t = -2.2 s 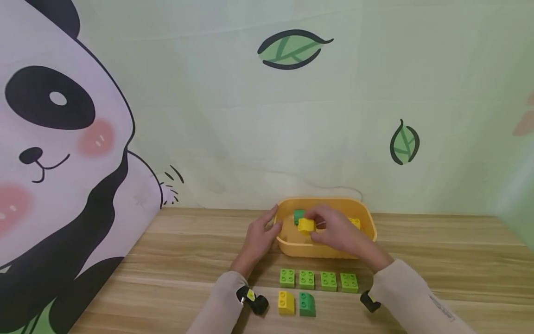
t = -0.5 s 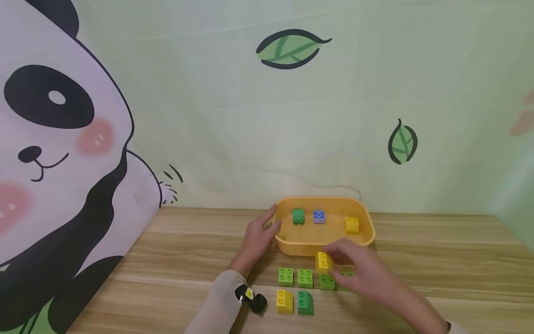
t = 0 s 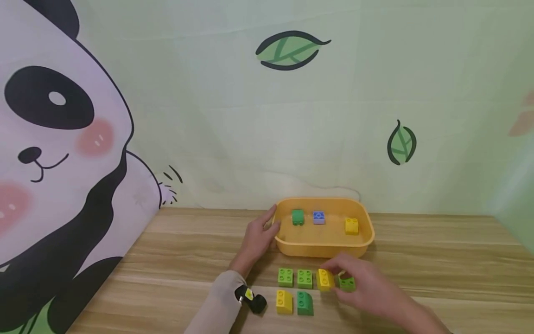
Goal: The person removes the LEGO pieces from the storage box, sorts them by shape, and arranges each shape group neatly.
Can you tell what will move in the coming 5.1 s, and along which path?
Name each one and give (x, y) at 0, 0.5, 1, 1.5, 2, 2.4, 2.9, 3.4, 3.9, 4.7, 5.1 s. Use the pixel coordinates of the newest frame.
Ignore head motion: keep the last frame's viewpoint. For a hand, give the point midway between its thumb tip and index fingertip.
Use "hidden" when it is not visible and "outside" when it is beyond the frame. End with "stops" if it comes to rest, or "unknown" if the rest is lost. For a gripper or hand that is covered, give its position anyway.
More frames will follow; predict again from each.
yellow curved brick: (325, 279) (328, 288) (328, 294) (330, 303) stops
right hand: (318, 272) (320, 281) (321, 287) (320, 294) (320, 293) (320, 293) (320, 290) (324, 275) (331, 244) (338, 219) (336, 218)

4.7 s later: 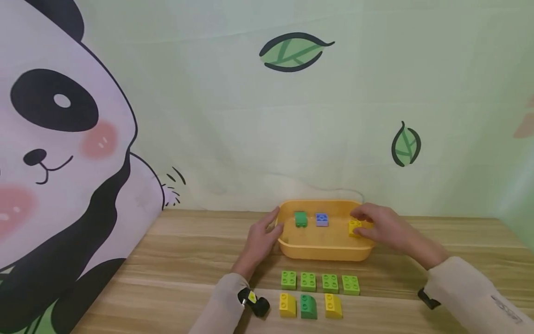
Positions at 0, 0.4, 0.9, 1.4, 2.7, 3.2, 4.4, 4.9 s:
yellow sloped brick: (355, 227) (355, 227) (353, 227) (347, 229) (344, 238) (348, 261) (359, 295) (359, 303)
right hand: (342, 220) (339, 220) (334, 222) (333, 226) (332, 229) (337, 251) (345, 286) (344, 293)

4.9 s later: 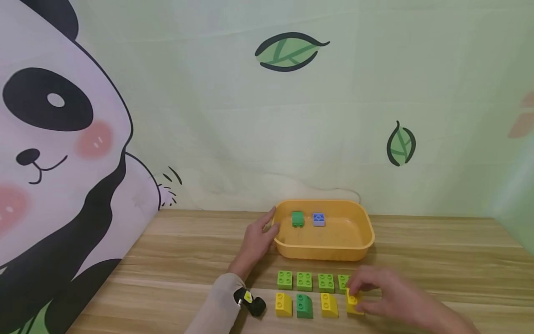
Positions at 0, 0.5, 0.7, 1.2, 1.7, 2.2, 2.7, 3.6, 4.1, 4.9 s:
right hand: (340, 292) (338, 295) (337, 295) (338, 296) (337, 297) (338, 294) (338, 295) (336, 271) (330, 240) (312, 218)

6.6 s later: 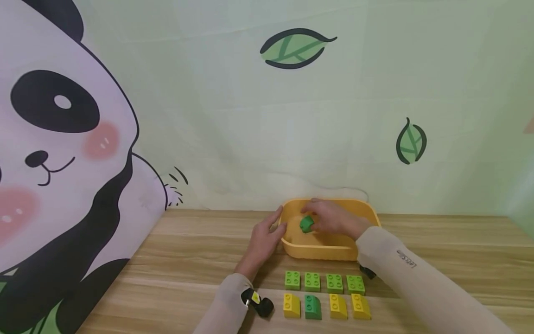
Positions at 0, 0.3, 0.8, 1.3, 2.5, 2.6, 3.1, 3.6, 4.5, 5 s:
dark green curved brick: (306, 224) (308, 226) (312, 220) (318, 220) (347, 246) (350, 247) (362, 264) (369, 276) (381, 302) (382, 307)
right hand: (300, 217) (300, 220) (303, 215) (311, 216) (338, 240) (341, 243) (350, 258) (358, 271) (371, 293) (372, 296)

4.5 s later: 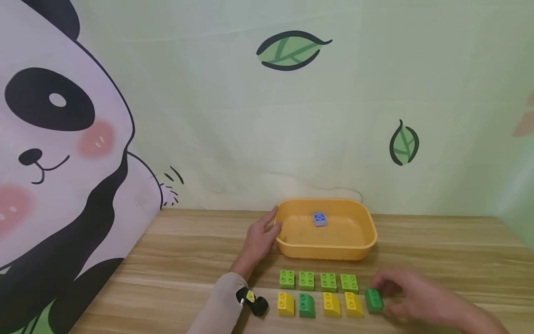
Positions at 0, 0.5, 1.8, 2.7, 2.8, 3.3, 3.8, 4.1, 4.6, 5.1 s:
right hand: (364, 291) (365, 294) (353, 263) (335, 222) (331, 219) (320, 213) (314, 213) (312, 213) (310, 219) (310, 220)

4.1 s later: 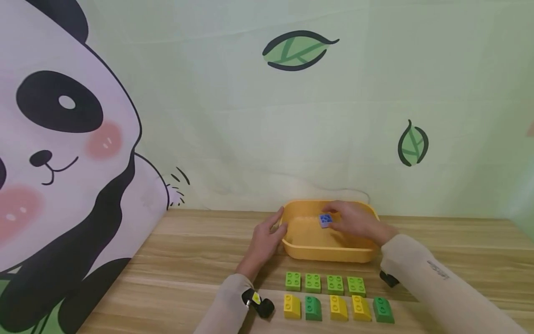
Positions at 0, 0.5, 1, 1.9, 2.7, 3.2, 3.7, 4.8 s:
blue square brick: (326, 221) (329, 224) (330, 227) (332, 220) (352, 238) (364, 250) (372, 257) (379, 271)
right hand: (318, 214) (316, 220) (316, 221) (322, 217) (340, 235) (352, 245) (358, 251) (365, 265)

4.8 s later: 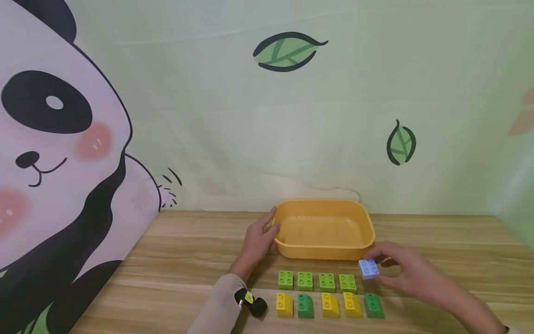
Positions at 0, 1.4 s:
blue square brick: (369, 268) (370, 283)
right hand: (356, 263) (359, 275)

